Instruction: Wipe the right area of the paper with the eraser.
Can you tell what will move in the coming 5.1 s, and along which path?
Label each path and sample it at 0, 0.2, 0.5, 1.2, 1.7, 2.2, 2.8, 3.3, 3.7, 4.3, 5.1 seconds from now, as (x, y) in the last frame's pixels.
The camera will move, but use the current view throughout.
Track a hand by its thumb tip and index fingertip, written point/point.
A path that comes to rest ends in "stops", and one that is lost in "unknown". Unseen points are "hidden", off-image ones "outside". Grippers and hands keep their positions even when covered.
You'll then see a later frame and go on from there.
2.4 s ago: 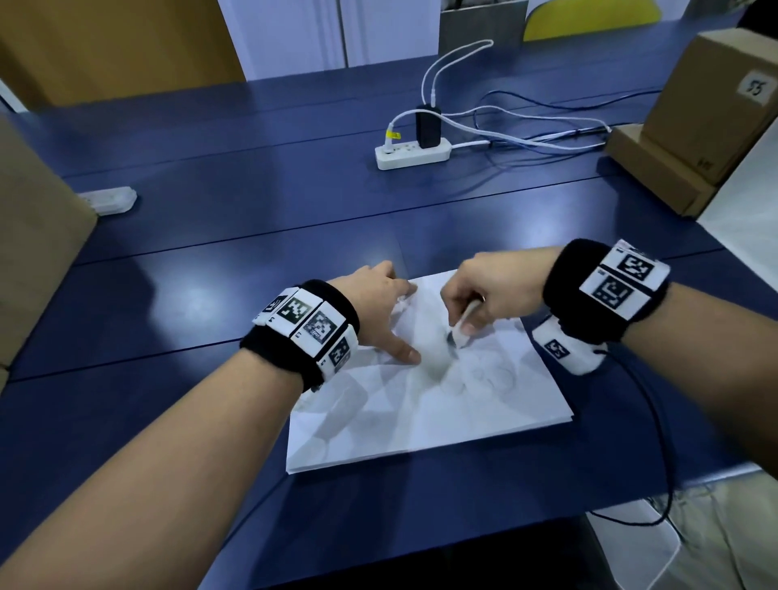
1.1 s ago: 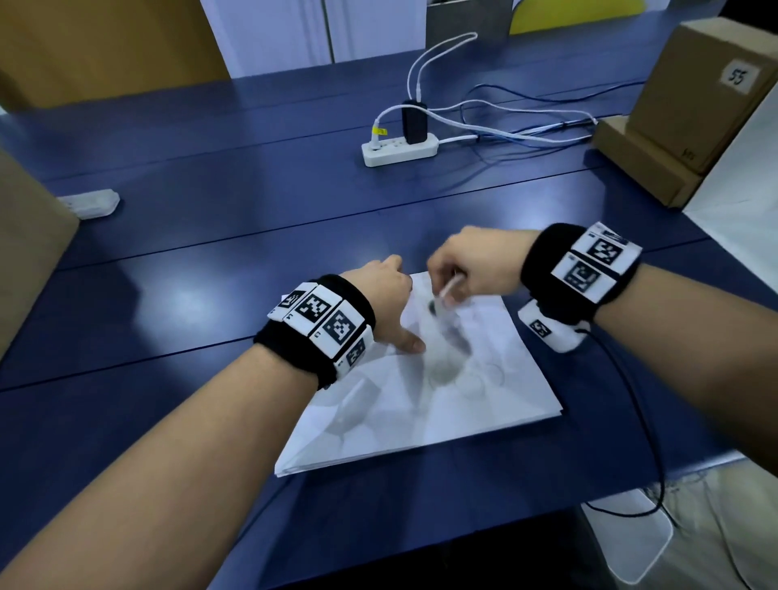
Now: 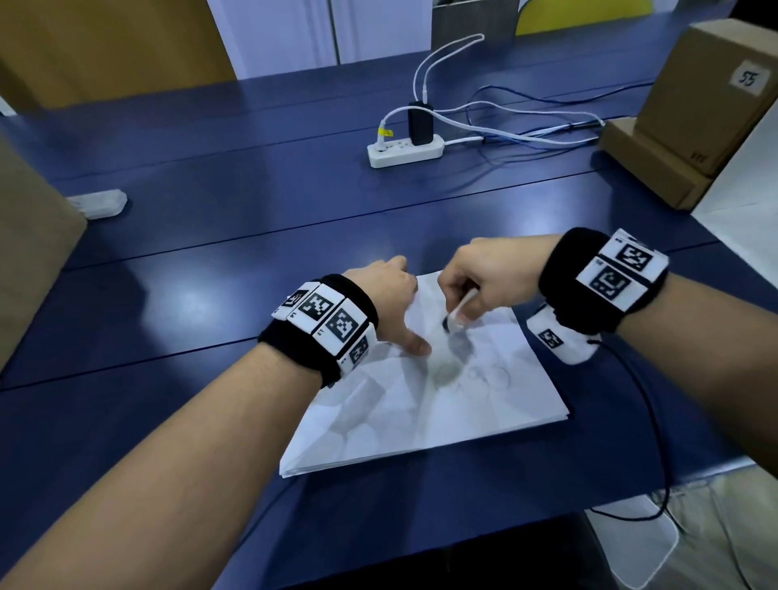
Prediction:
white eraser with dark tip: (459, 311) (452, 278) (451, 273) (459, 304) (459, 269) (461, 284) (461, 281) (464, 273) (462, 275) (471, 298) (469, 288)
left hand: (427, 352)/(399, 304) (429, 353)/(399, 305) (429, 352)/(399, 304) (429, 353)/(401, 301) (429, 353)/(400, 301) (430, 353)/(402, 299) (431, 352)/(404, 298) (430, 350)/(404, 297) (431, 351)/(419, 286) (431, 352)/(426, 281) (430, 353)/(406, 294)
right hand: (459, 324)/(461, 315) (448, 287)/(454, 280) (448, 284)/(452, 279) (456, 313)/(457, 305) (451, 281)/(457, 272) (456, 296)/(461, 288) (458, 294)/(460, 287) (460, 282)/(464, 275) (458, 284)/(462, 279) (469, 309)/(468, 299) (465, 305)/(465, 293)

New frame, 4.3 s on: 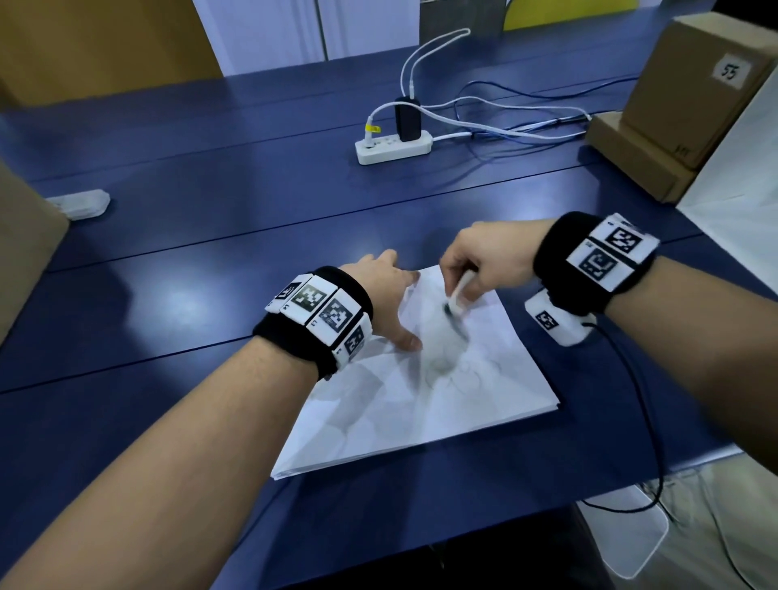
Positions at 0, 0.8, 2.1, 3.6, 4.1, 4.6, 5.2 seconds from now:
white eraser with dark tip: (459, 294) (457, 284) (462, 265) (470, 264) (479, 292) (474, 287) (475, 285)
left hand: (420, 349)/(415, 278) (420, 350)/(395, 291) (420, 348)/(401, 288) (421, 347)/(427, 276) stops
right hand: (457, 305)/(456, 295) (453, 301)/(453, 289) (454, 282)/(461, 270) (461, 278)/(465, 267) (471, 305)/(473, 293) stops

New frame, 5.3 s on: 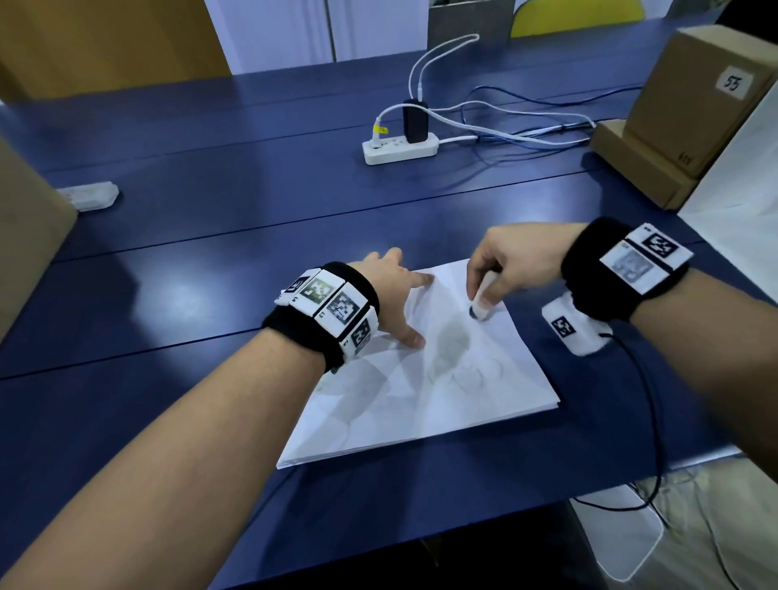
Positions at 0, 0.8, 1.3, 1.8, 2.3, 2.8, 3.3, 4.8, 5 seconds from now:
white eraser with dark tip: (484, 298) (480, 292) (463, 260) (459, 297) (473, 295) (434, 325) (437, 329) (435, 345) (443, 356)
left hand: (424, 345)/(430, 274) (425, 346)/(430, 276) (425, 346)/(431, 275) (425, 347)/(429, 274) (417, 368)/(405, 282) (407, 409)/(395, 322) stops
right hand: (476, 318)/(479, 305) (473, 300)/(472, 290) (456, 273)/(458, 264) (458, 305)/(455, 299) (460, 307)/(467, 293) (429, 334)/(424, 326) (434, 337)/(423, 335) (433, 352)/(426, 349) (441, 362)/(431, 361)

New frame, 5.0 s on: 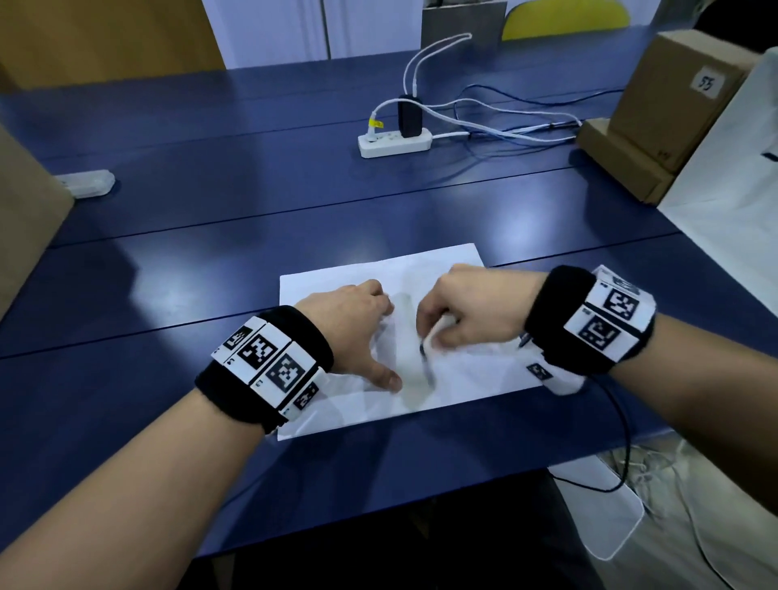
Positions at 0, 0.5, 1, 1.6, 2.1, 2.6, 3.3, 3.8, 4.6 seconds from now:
white eraser with dark tip: (436, 335) (443, 354) (440, 314) (451, 356) (447, 346) (444, 302) (445, 310) (450, 294) (456, 300)
right hand: (434, 340)/(425, 340) (437, 361)/(427, 360) (432, 326)/(428, 321) (449, 357)/(437, 355) (443, 348)/(431, 349) (433, 313)/(433, 309) (442, 322)/(437, 318) (443, 303)/(439, 300) (448, 314)/(449, 309)

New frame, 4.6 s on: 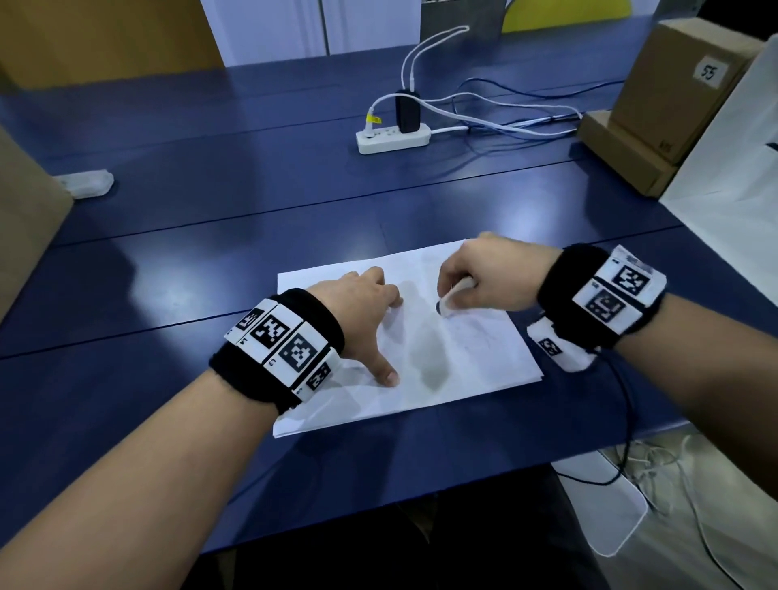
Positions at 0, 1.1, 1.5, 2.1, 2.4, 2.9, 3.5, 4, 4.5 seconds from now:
white eraser with dark tip: (453, 296) (453, 295) (454, 289) (473, 347) (463, 310) (475, 357) (457, 290) (470, 331) (478, 352)
left hand: (395, 386)/(395, 304) (397, 387)/(393, 304) (396, 387)/(392, 306) (396, 386)/(393, 308) (395, 387)/(392, 309) (394, 387)/(394, 307) (422, 381)/(416, 303) stops
right hand: (444, 310)/(446, 304) (444, 311)/(444, 305) (445, 303)/(444, 297) (471, 361)/(464, 355) (458, 324)/(456, 319) (473, 373)/(462, 368) (448, 302)/(445, 294) (467, 337)/(461, 331) (477, 362)/(469, 356)

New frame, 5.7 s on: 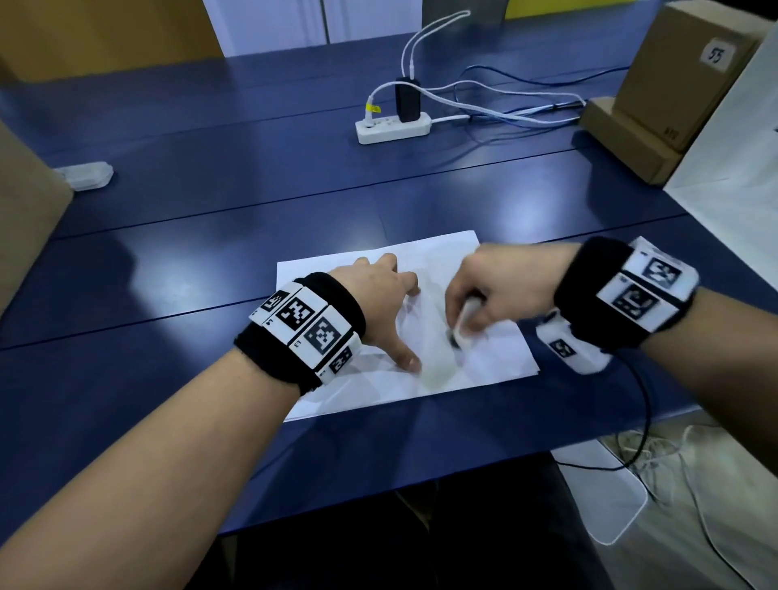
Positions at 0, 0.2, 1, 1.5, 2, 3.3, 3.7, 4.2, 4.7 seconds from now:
white eraser with dark tip: (466, 324) (464, 301) (472, 315) (473, 335) (468, 279) (486, 325) (487, 334) (483, 334) (476, 280)
left hand: (420, 373)/(412, 293) (420, 373)/(412, 295) (419, 372)/(412, 292) (420, 371)/(407, 298) (440, 372)/(407, 300) (438, 371)/(419, 294) (438, 371)/(419, 293) (440, 373)/(419, 295) (439, 373)/(436, 294)
right hand: (461, 330)/(453, 326) (459, 313)/(457, 307) (467, 323)/(461, 318) (471, 346)/(463, 340) (458, 293)/(459, 287) (479, 332)/(475, 325) (480, 342)/(475, 337) (480, 344)/(473, 339) (467, 291)/(466, 284)

